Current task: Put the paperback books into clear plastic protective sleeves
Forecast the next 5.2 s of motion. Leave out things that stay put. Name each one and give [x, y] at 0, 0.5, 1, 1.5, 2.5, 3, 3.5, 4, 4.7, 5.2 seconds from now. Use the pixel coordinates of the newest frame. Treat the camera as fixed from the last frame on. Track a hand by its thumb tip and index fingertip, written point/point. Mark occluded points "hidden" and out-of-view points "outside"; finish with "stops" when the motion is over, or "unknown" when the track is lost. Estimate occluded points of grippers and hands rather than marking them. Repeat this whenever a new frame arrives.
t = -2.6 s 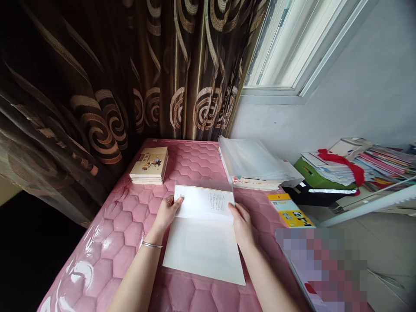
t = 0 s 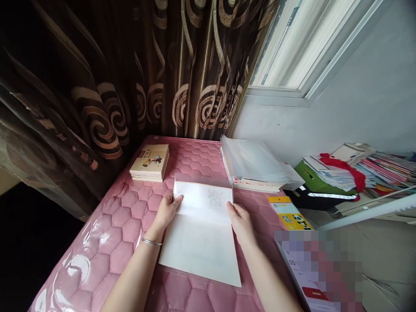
cream illustrated paperback book: [202, 227] [201, 226] [202, 225] [202, 226] [203, 226] [202, 230] [203, 247] [204, 253] [197, 208] [195, 208]
clear plastic book sleeve: [204, 180] [205, 180] [205, 178] [205, 178] [207, 179] [208, 191] [203, 242] [204, 249] [197, 205] [195, 204]
left hand: [184, 196]/[182, 198] [182, 196]/[183, 197] [181, 194]/[180, 199] [182, 197]/[182, 199] [182, 197]/[181, 202] [182, 211]/[181, 204] [177, 218]/[184, 219] [198, 233]/[191, 223] [195, 203]/[193, 189] [218, 227]/[213, 206]

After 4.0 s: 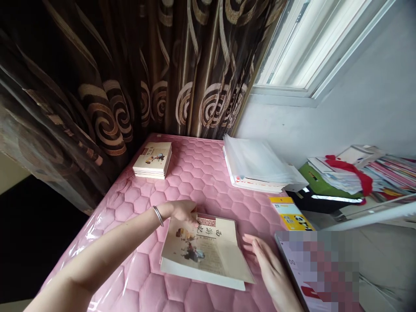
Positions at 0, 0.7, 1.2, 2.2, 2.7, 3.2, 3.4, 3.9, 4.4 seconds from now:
cream illustrated paperback book: [205, 249] [199, 205] [196, 205] [197, 208] [198, 208] [199, 207] [201, 203] [203, 207] [197, 199]
clear plastic book sleeve: [205, 244] [199, 202] [196, 201] [197, 205] [198, 205] [198, 204] [201, 200] [203, 204] [197, 196]
left hand: [199, 229]/[192, 219] [197, 200]/[195, 187] [219, 224]/[215, 204] [181, 201]/[178, 195] [193, 201]/[183, 199] [192, 203]/[183, 199] [192, 201]/[185, 196] [201, 206]/[198, 199] [209, 212]/[202, 199]
right hand: [254, 245]/[246, 238] [217, 201]/[219, 192] [215, 196]/[210, 188] [214, 206]/[214, 197] [213, 206]/[213, 198] [212, 205]/[213, 199] [214, 200]/[213, 196] [213, 204]/[209, 204] unknown

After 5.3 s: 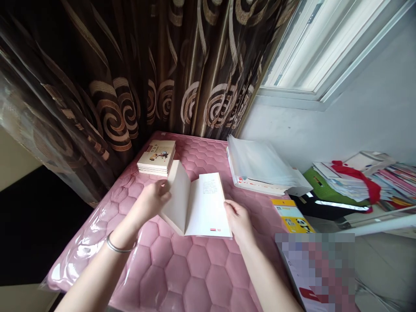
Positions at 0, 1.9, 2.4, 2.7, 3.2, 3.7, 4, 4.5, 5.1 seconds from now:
cream illustrated paperback book: [192, 205] [203, 227] [209, 230] [207, 232] [207, 237] [207, 237] [206, 236] [207, 235] [208, 242]
left hand: [170, 196]/[172, 187] [188, 266]/[167, 239] [181, 231]/[184, 216] [181, 222]/[186, 208] [179, 238]/[180, 224] [179, 197]/[172, 196] [177, 198]/[170, 193] [177, 201]/[175, 195] [182, 197]/[183, 193]
right hand: [222, 203]/[217, 203] [224, 193]/[215, 189] [219, 190]/[210, 186] [228, 214]/[227, 203] [225, 222]/[219, 212] [224, 204]/[223, 202] [221, 193]/[223, 187] [217, 192]/[217, 187] [198, 206]/[197, 193]

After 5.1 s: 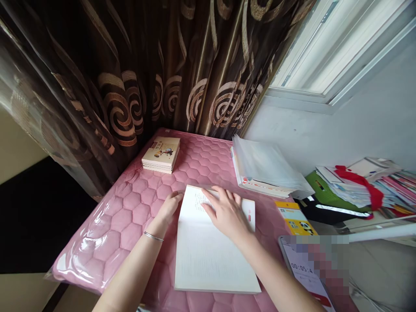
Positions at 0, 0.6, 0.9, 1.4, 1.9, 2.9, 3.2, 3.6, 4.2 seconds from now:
cream illustrated paperback book: [213, 240] [212, 253] [212, 252] [213, 248] [215, 245] [206, 227] [203, 225] [207, 226] [207, 227]
clear plastic book sleeve: hidden [210, 199] [210, 200] [214, 200] [214, 195] [217, 185] [207, 181] [210, 181] [210, 184]
left hand: [188, 194]/[187, 191] [186, 194]/[189, 194] [185, 194]/[188, 195] [196, 212]/[192, 195] [197, 207]/[191, 200] [192, 188]/[187, 185] [188, 191]/[182, 188] [188, 192]/[183, 191] [190, 198]/[182, 194]
right hand: [204, 204]/[202, 191] [195, 245]/[195, 219] [194, 236]/[191, 218] [196, 229]/[192, 213] [237, 213]/[239, 206] [231, 209]/[233, 207] [227, 200]/[229, 198] [234, 203]/[235, 213] [235, 204]/[233, 209]

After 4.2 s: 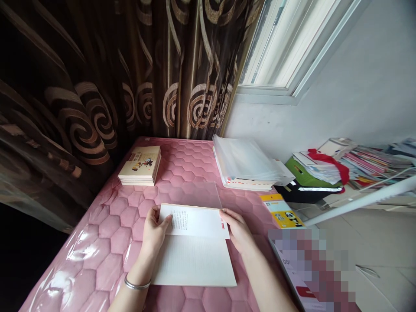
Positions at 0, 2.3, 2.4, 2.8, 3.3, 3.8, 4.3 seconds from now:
left hand: [172, 214]/[165, 210] [168, 215]/[165, 212] [168, 216]/[167, 216] [169, 213]/[167, 219] [172, 219]/[169, 217] [170, 213]/[165, 220] [173, 216]/[169, 220]
right hand: [219, 211]/[219, 216] [217, 215]/[222, 227] unknown

